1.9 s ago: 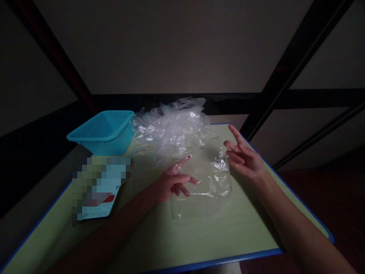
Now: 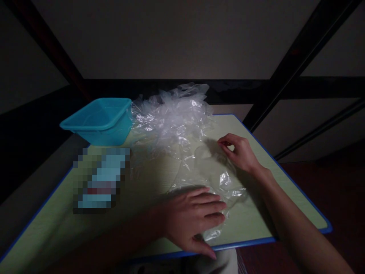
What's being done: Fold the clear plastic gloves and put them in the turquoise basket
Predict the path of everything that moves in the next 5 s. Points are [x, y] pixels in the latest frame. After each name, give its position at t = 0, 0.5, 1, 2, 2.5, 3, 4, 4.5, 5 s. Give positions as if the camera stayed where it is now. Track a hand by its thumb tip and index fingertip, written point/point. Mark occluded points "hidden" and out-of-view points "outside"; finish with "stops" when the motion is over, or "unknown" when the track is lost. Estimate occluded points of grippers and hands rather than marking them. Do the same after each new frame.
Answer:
clear plastic glove: [208, 185] [209, 191] [209, 193] [211, 191] [210, 189] [212, 187] [212, 188] [207, 188] [204, 189]
left hand: [218, 257]/[231, 221] [208, 202]/[202, 174] [206, 207]/[201, 173] [228, 233]/[233, 200] [228, 233]/[232, 199] [229, 235]/[236, 203] [219, 246]/[225, 221] [198, 231]/[203, 204] [194, 230]/[195, 201]
right hand: [220, 145]/[216, 147] [200, 164]/[188, 156] [200, 166]/[194, 151] [205, 165]/[197, 154] [221, 175]/[213, 161] [248, 185]/[237, 173] [253, 201]/[243, 204] [220, 174]/[208, 173] [209, 171]/[199, 162]

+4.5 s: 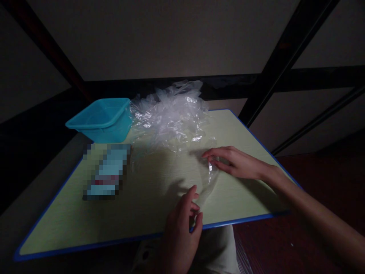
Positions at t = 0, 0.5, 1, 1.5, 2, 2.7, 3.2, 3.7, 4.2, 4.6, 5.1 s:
clear plastic glove: [201, 175] [198, 177] [198, 177] [198, 176] [198, 176] [198, 176] [197, 176] [193, 177] [193, 178] stops
left hand: [194, 212]/[198, 189] [190, 212]/[190, 186] [191, 214]/[193, 188] [189, 214]/[196, 190] [206, 214]/[210, 193] [224, 245]/[213, 190] [223, 244]/[214, 188] [178, 191]/[180, 173] [180, 195]/[185, 184] [185, 187]/[185, 173] [183, 178]/[181, 168]
right hand: [212, 162]/[202, 162] [203, 161]/[194, 153] [201, 160]/[194, 154] [201, 159]/[195, 153] [200, 157]/[196, 153] [210, 201]/[199, 169] [210, 189]/[202, 160] [196, 152]/[188, 153] [178, 145]/[177, 147] [187, 143]/[184, 145] [199, 161]/[193, 162]

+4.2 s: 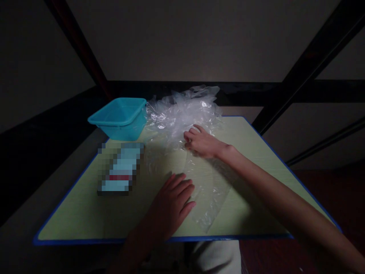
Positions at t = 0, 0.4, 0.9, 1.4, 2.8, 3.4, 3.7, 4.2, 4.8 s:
clear plastic glove: [204, 184] [206, 185] [206, 187] [208, 188] [206, 183] [211, 186] [213, 187] stops
left hand: [191, 201]/[197, 190] [196, 193]/[197, 179] [194, 183]/[193, 172] [201, 189]/[197, 163] [185, 191]/[188, 168] [189, 211]/[197, 182] [169, 198]/[189, 179] [195, 198]/[204, 184] [196, 195]/[204, 186]
right hand: [191, 148]/[188, 151] [200, 148]/[197, 150] [212, 167]/[205, 168] [215, 171]/[200, 156] [203, 253]/[190, 213] [223, 244]/[203, 230] [231, 242]/[213, 213] [236, 242]/[219, 213] [242, 217]/[225, 201]

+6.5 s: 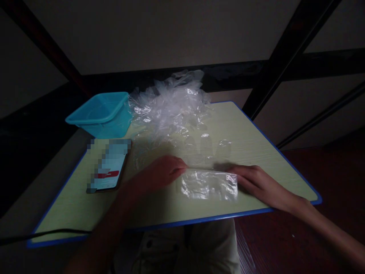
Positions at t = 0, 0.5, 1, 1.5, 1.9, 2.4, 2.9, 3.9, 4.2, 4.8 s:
clear plastic glove: [208, 172] [206, 161] [205, 159] [205, 158] [204, 157] [204, 157] [204, 157] [203, 157] stops
left hand: [184, 169]/[185, 176] [186, 160]/[185, 169] [186, 158]/[186, 164] [186, 158]/[187, 156] [186, 156]/[186, 151] [179, 158]/[182, 150] [189, 197]/[185, 171] [174, 171]/[177, 176] [168, 171]/[171, 176] [198, 197]/[194, 171]
right hand: [231, 176]/[226, 184] [224, 160]/[229, 173] [219, 154]/[228, 166] [221, 154]/[221, 154] [221, 156]/[222, 145] [229, 165]/[229, 153] [212, 202]/[212, 167] [216, 194]/[213, 168] [217, 195]/[214, 167] [215, 216]/[213, 178]

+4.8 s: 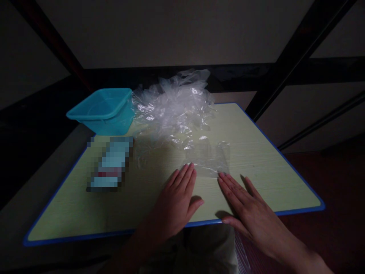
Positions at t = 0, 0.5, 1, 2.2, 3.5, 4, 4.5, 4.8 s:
clear plastic glove: [205, 160] [207, 160] [206, 159] [207, 161] [210, 165] [205, 169] [212, 195] [218, 244]
left hand: [201, 199]/[198, 173] [199, 201]/[196, 173] [218, 204]/[208, 172] [219, 205]/[208, 173] [191, 178]/[195, 170] [179, 179]/[183, 184] [174, 195]/[178, 202] [171, 224]/[167, 235]
right hand: [218, 219]/[218, 181] [218, 221]/[219, 181] [207, 211]/[210, 175] [230, 180]/[223, 180] [237, 186]/[225, 183] [232, 189]/[227, 191] [254, 201]/[241, 203] [290, 236]/[271, 239]

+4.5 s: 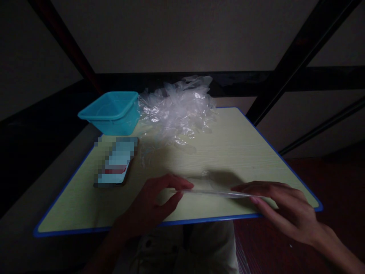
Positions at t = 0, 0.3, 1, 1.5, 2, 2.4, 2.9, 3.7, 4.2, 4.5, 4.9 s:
clear plastic glove: [214, 190] [220, 231] [205, 195] [207, 186] [205, 186] [205, 186] [204, 185] [213, 174] [209, 172] [210, 167] [213, 169]
left hand: [179, 190]/[182, 197] [176, 214]/[173, 223] [178, 171]/[178, 174] [186, 169]/[188, 158] [201, 179]/[200, 162] [202, 179]/[201, 162] [178, 168]/[180, 153] [181, 177]/[187, 162] [188, 189]/[193, 170] [182, 183]/[188, 165] [182, 182]/[194, 167]
right hand: [253, 197]/[241, 198] [284, 223]/[268, 228] [219, 169]/[222, 176] [217, 162]/[208, 154] [203, 183]/[200, 161] [202, 182]/[200, 161] [223, 179]/[216, 159] [217, 152]/[206, 142] [210, 177]/[198, 161] [214, 194]/[209, 183] [222, 205]/[222, 207]

